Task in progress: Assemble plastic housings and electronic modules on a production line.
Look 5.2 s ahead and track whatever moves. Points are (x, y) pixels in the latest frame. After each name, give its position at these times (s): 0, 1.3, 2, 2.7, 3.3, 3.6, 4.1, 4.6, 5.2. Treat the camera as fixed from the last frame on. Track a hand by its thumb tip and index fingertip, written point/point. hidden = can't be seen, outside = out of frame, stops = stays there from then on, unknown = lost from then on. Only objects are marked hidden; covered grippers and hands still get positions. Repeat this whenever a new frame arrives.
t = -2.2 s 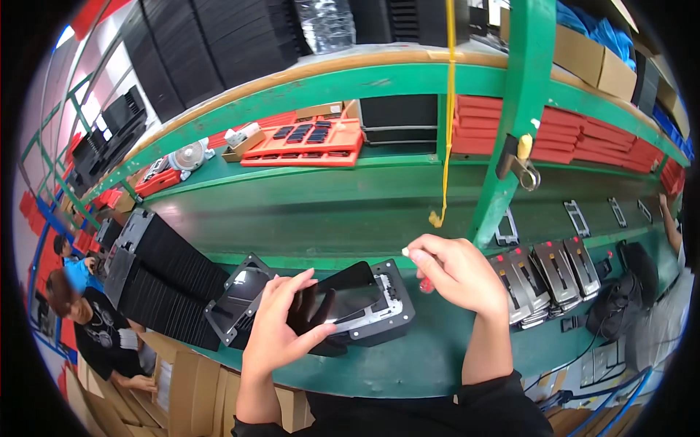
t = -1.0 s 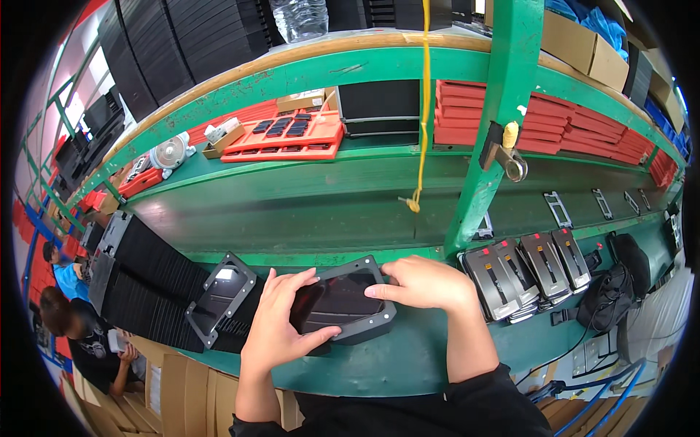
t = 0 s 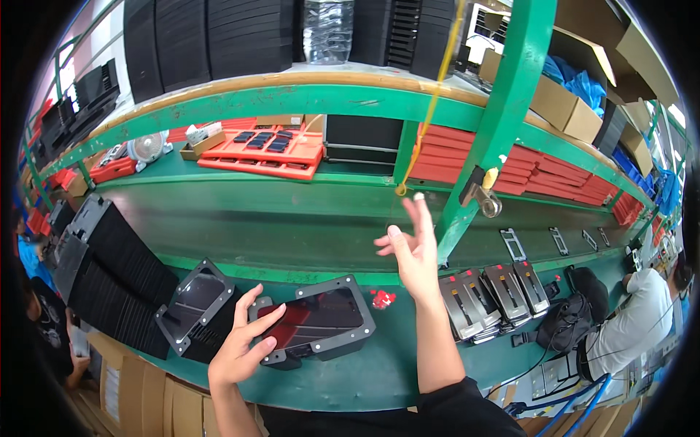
silver-white phone frame: (467, 247) (467, 247) (413, 240) (363, 243) (298, 326) (307, 322) (310, 312) stops
black glass phone screen: hidden hidden hidden hidden hidden hidden hidden (368, 387) (349, 377)
thin metal pick on yellow cord: (401, 190) (381, 235) (409, 218) stops
left hand: (282, 350)/(285, 313) (204, 347)/(179, 304) (293, 365)/(280, 311) (296, 362)/(265, 303) (303, 374)/(272, 315) (306, 367)/(277, 311) (299, 364)/(249, 342) (374, 406)/(363, 372) (315, 400)/(351, 384)
right hand: (401, 224)/(409, 207) (414, 237)/(364, 263) (383, 242)/(395, 232) (383, 240)/(388, 243) (328, 326)/(338, 323) (342, 330)/(348, 321) (462, 324)/(470, 312) (372, 388)/(369, 376) (391, 291)/(396, 289)

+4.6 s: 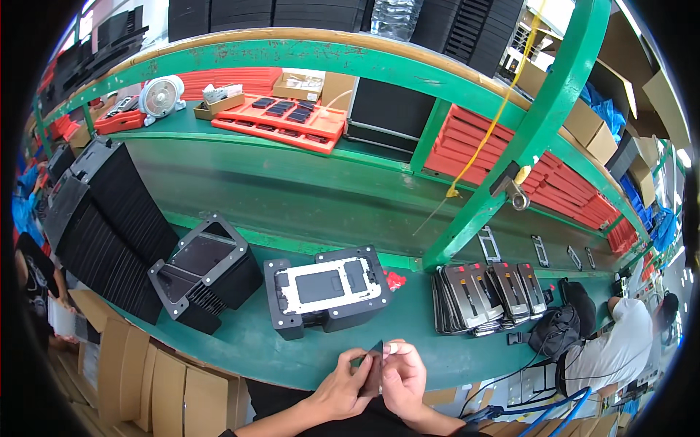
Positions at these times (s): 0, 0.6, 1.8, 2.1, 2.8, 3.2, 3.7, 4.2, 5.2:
black glass phone screen: (375, 369) (357, 358) (342, 281) (329, 289) (320, 287) (320, 287) (329, 286) (245, 267) (195, 260)
dark grey fixture tray: (326, 290) (326, 290) (326, 290) (326, 290) (326, 290) (326, 290) (327, 289) (247, 271) (198, 263)
thin metal pick on yellow cord: (450, 196) (450, 196) (450, 196) (450, 196) (450, 196) (439, 187) (319, 332) (410, 254) (439, 203)
left hand: (375, 391)/(370, 354) (324, 381)/(358, 365) (330, 306)/(329, 243) (318, 314)/(316, 247) (275, 314)/(282, 276) (288, 311)/(294, 279) (304, 338)/(302, 280) (248, 320)/(229, 262) (282, 428)/(375, 372)
right hand: (387, 369)/(383, 357) (402, 274)/(407, 272) (377, 273)/(374, 261) (364, 279)/(367, 261) (398, 265)/(401, 254) (441, 192)/(428, 187) (317, 358)/(336, 357) (447, 249)/(423, 270) (369, 237)/(362, 253)

